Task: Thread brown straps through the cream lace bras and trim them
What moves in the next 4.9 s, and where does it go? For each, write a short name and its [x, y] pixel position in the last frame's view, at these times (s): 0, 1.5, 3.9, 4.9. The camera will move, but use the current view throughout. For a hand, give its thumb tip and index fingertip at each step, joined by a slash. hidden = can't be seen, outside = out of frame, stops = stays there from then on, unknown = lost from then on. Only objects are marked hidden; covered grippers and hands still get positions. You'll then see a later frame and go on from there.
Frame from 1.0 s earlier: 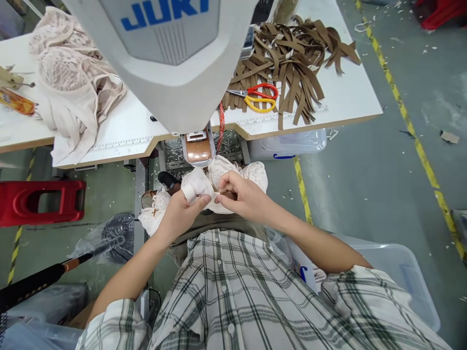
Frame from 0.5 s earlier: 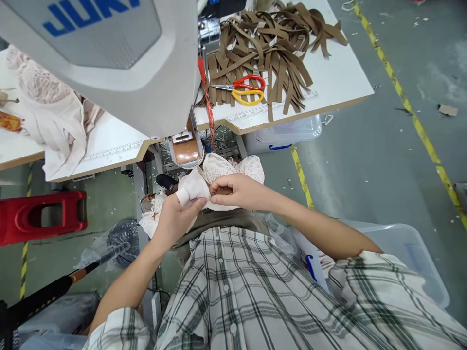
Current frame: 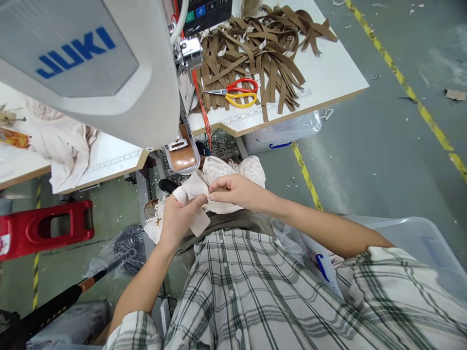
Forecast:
cream lace bra with brown straps: [207, 190] [190, 177] [198, 171] [196, 177]
left hand: [209, 194]/[205, 192] [187, 188]/[183, 161] [197, 178]/[178, 153] [213, 193]/[176, 166]
right hand: [208, 197]/[210, 200] [189, 152]/[187, 157] [179, 126]/[170, 117] [193, 171]/[199, 160]

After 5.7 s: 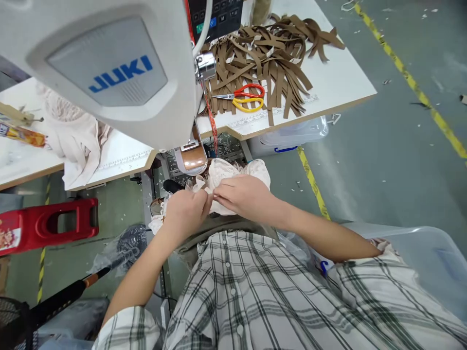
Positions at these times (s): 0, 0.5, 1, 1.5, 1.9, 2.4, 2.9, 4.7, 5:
cream lace bra with brown straps: [217, 181] [211, 188] [209, 189] [217, 185] [206, 197] [203, 199] [200, 203] [214, 194] [193, 204]
red and yellow scissors: [244, 97] [244, 97] [244, 97] [244, 97] [256, 106] [229, 202] [236, 206] [252, 97] [252, 97]
left hand: [211, 195]/[207, 204] [209, 198]/[212, 203] [208, 201]/[213, 209] [195, 192]/[198, 202] [183, 193]/[192, 194] [187, 192]/[193, 201] [182, 197]/[189, 204] [205, 209]/[212, 187] unknown
right hand: [215, 197]/[222, 203] [221, 192]/[213, 181] [212, 201]/[214, 198] [246, 117]/[238, 110] [251, 108]/[252, 95] [229, 211]/[222, 195] [235, 214]/[225, 199] [221, 170]/[227, 178] [207, 186]/[206, 193]

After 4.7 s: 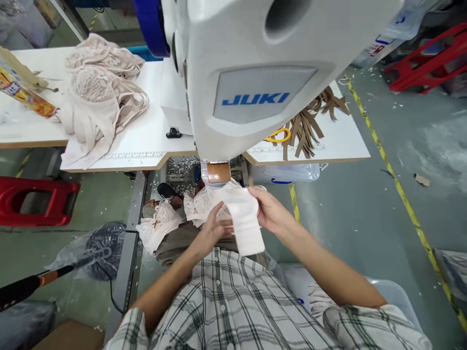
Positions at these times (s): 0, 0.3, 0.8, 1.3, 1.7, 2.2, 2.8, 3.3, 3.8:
cream lace bra with brown straps: [230, 209] [219, 216] [224, 192] [226, 193] [227, 192] [229, 192] [232, 188] [229, 190] [233, 193]
right hand: [245, 188]/[245, 197] [241, 201]/[231, 207] [228, 161]/[227, 161] [222, 145]/[218, 148] [222, 143]/[223, 148] [224, 144]/[226, 149] [232, 144]/[226, 144] [236, 175]/[240, 173] [240, 178]/[242, 176]

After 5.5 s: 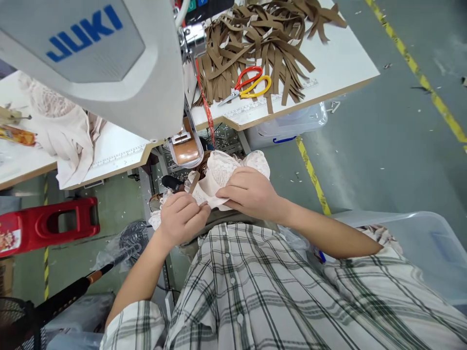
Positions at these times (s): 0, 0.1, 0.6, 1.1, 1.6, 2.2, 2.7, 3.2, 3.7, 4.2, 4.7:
cream lace bra with brown straps: [213, 181] [213, 181] [220, 193] [270, 167] [233, 185] [224, 191] [220, 194] [228, 177] stops
cream lace bra with brown straps: [155, 218] [155, 218] [155, 218] [155, 218] [155, 218] [155, 218] [160, 220] [146, 240] [402, 348] [270, 211] [244, 193]
left hand: [205, 205]/[207, 214] [203, 208]/[206, 219] [227, 219]/[198, 188] [177, 186]/[178, 174] [202, 201]/[198, 189] [194, 188]/[202, 187] [158, 214]/[161, 216] [173, 232]/[173, 245] [283, 248]/[280, 257] [238, 215]/[237, 223] [193, 184]/[186, 179]
right hand: [220, 195]/[219, 199] [219, 197]/[218, 201] [216, 178]/[208, 189] [416, 128]/[423, 156] [283, 162]/[285, 158] [218, 182]/[227, 179] [210, 176]/[214, 173] [177, 250]/[172, 225] unknown

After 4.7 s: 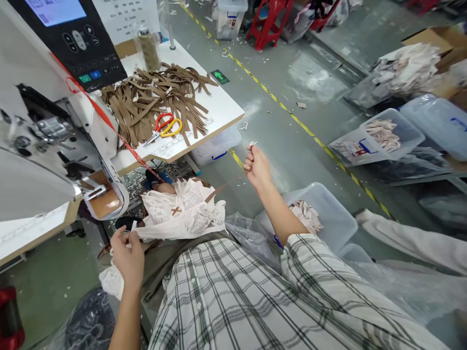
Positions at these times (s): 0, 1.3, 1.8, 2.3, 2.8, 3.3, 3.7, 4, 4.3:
cream lace bra with brown straps: [186, 224] [164, 245] [156, 243] [160, 245] [158, 240] [158, 242] [161, 241] [160, 242] [145, 234]
left hand: [135, 231]/[128, 227] [144, 247]/[150, 244] [146, 250]/[146, 256] [144, 244]/[147, 244] [139, 243]/[141, 239] [139, 241]/[142, 240] [142, 238]/[146, 234] [140, 239]/[143, 242] [111, 227]/[114, 223]
right hand: [251, 142]/[248, 150] [154, 254]/[157, 257] [155, 255]/[161, 258] [145, 253]/[145, 257] [145, 223]/[149, 228] [147, 234]/[153, 237] [150, 236]/[151, 239] [147, 236]/[148, 238] [115, 215]/[124, 217]

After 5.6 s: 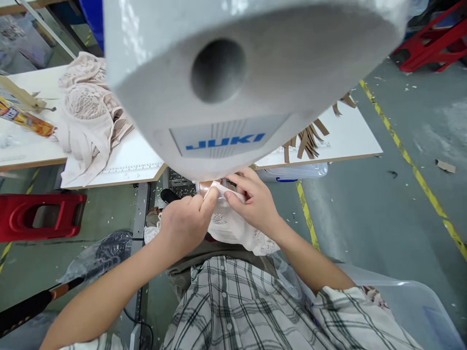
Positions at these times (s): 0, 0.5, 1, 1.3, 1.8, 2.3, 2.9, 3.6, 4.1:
cream lace bra with brown straps: [233, 224] [244, 213] [246, 211] [247, 209] [247, 209] [235, 218] [188, 258] [208, 238] [215, 230]
left hand: [202, 205]/[213, 190] [205, 198]/[209, 185] [206, 197]/[209, 188] [207, 196]/[211, 184] [202, 197]/[208, 184] [207, 208]/[203, 204] [164, 233]/[169, 234] [194, 223]/[198, 228] [201, 220]/[203, 227]
right hand: [227, 190]/[218, 176] [226, 177]/[221, 180] [226, 176]/[215, 175] [228, 174]/[213, 168] [227, 174]/[220, 176] [235, 198]/[232, 197] [171, 225]/[166, 216] [205, 230]/[202, 221] [207, 227]/[202, 227]

